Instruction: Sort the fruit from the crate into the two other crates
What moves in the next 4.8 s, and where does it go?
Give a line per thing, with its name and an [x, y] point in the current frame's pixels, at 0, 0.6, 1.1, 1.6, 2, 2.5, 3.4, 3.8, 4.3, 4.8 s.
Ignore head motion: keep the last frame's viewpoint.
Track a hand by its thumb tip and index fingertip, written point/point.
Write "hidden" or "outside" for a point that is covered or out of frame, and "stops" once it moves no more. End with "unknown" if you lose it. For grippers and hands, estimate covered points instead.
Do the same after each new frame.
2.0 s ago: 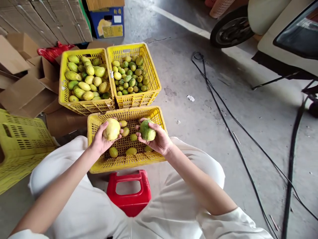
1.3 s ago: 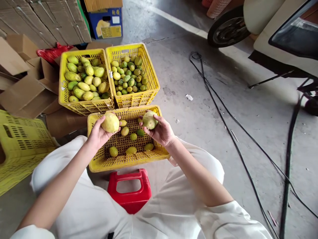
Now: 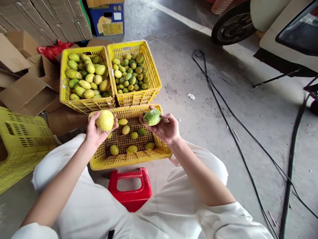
round yellow mango: [105, 120] [108, 122] [109, 126] [109, 128] [106, 124] [106, 124] [117, 123] [117, 125] [115, 125] [114, 126]
small green mango: [152, 118] [147, 119] [152, 119] [157, 120] [148, 117] [140, 121] [147, 122] [142, 123] [144, 122] [146, 117]
left hand: [100, 108]/[107, 111] [105, 112]/[111, 112] [106, 115]/[111, 115] [106, 117]/[116, 108] [101, 111]/[109, 114] [101, 113]/[107, 114] [110, 117]/[118, 115] [113, 117]/[120, 118] [114, 116]/[117, 118] [111, 113]/[119, 116]
right hand: [161, 115]/[152, 107] [153, 115]/[146, 111] [157, 109]/[148, 110] [159, 109]/[154, 110] [154, 112]/[147, 109] [147, 121]/[141, 113] [146, 113]/[139, 116] [142, 119]/[144, 112] [144, 116]/[142, 112] [147, 110]/[143, 112]

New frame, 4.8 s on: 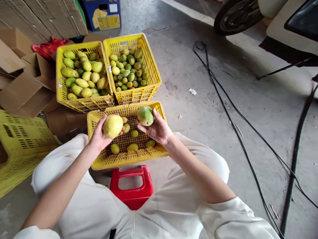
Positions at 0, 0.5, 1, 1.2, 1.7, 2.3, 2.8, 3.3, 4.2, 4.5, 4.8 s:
round yellow mango: [113, 126] [117, 121] [115, 119] [111, 118] [112, 121] [112, 124] [112, 123] [106, 119] [107, 126] [106, 128] [104, 128]
small green mango: [146, 116] [147, 116] [152, 114] [153, 111] [155, 108] [151, 112] [150, 116] [157, 111] [154, 123] [155, 120] [153, 118]
left hand: [108, 112]/[117, 115] [111, 116]/[117, 113] [112, 116]/[112, 114] [103, 110]/[106, 112] [105, 115]/[114, 112] [108, 119]/[116, 116] [106, 119]/[115, 118] [100, 110]/[112, 113] [106, 115]/[115, 115] [107, 120]/[115, 108] [102, 119]/[111, 105]
right hand: [147, 108]/[142, 111] [152, 110]/[144, 109] [154, 105]/[148, 108] [157, 105]/[148, 102] [162, 104]/[153, 98] [159, 107]/[151, 99] [153, 105]/[145, 106] [156, 113]/[153, 101] [164, 116]/[148, 112] [163, 116]/[146, 99] [160, 119]/[144, 102]

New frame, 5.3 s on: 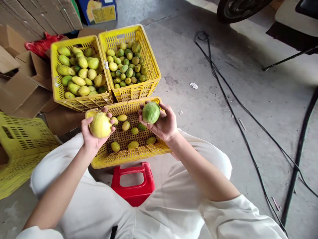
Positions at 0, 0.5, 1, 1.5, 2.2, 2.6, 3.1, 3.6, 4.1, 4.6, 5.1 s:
round yellow mango: [100, 125] [106, 126] [107, 128] [108, 130] [91, 86] stops
small green mango: [151, 113] [151, 119] [140, 99] hidden hidden hidden hidden hidden hidden hidden hidden
left hand: [94, 114]/[103, 109] [99, 115]/[107, 113] [97, 122]/[99, 121] [98, 125]/[99, 126] [88, 96]/[99, 97] [128, 134]/[123, 132] [132, 137]/[123, 130] [130, 141]/[123, 133] [120, 138]/[113, 130] [121, 137]/[118, 131] [122, 135]/[110, 131]
right hand: [157, 102]/[149, 102] [148, 110]/[146, 112] [149, 98]/[144, 99] [142, 149]/[140, 153] [139, 148]/[140, 150] [139, 150]/[140, 153] [136, 128]/[136, 123] [138, 138]/[134, 133] [140, 132]/[139, 126] [141, 135]/[138, 128] [141, 135]/[139, 129]

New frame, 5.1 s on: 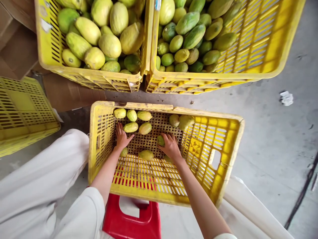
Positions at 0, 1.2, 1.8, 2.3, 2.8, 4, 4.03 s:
pale yellow-green mango: [186, 122] hidden outside outside [294, 238] outside outside

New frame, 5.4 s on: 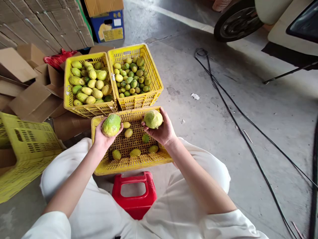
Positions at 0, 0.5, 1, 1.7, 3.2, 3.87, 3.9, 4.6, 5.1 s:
large green-and-yellow mango: [111, 125] [111, 126] [111, 125] [113, 127] [117, 131] stops
pale yellow-green mango: [153, 119] [154, 117] [152, 116] [151, 117] [156, 116] [160, 111] [158, 112] [156, 116] [153, 119]
left hand: [107, 118]/[109, 116] [108, 117]/[108, 117] [107, 117]/[108, 113] [108, 120]/[114, 117] [115, 122]/[123, 121] [115, 121]/[120, 121] [116, 121]/[119, 120] [116, 121]/[125, 123] [117, 121]/[121, 119]
right hand: [157, 106]/[148, 112] [160, 106]/[152, 110] [157, 109]/[151, 108] [156, 106]/[147, 112] [159, 104]/[148, 112] [167, 101]/[150, 108] [165, 102]/[150, 107] [159, 106]/[153, 109] [154, 109]/[150, 110]

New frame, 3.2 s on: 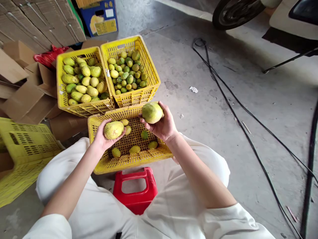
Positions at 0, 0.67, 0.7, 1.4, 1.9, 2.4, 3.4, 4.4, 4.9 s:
pale yellow-green mango: [152, 113] [156, 107] [154, 108] [152, 112] [149, 116] [150, 112] [147, 116] [148, 116] [145, 116]
right hand: [155, 100]/[144, 108] [163, 96]/[146, 104] [161, 98]/[146, 104] [155, 102]/[149, 106] [150, 105]/[146, 106] [153, 101]/[141, 107] [149, 104]/[146, 107] [149, 102]/[143, 108] [145, 104]/[142, 108]

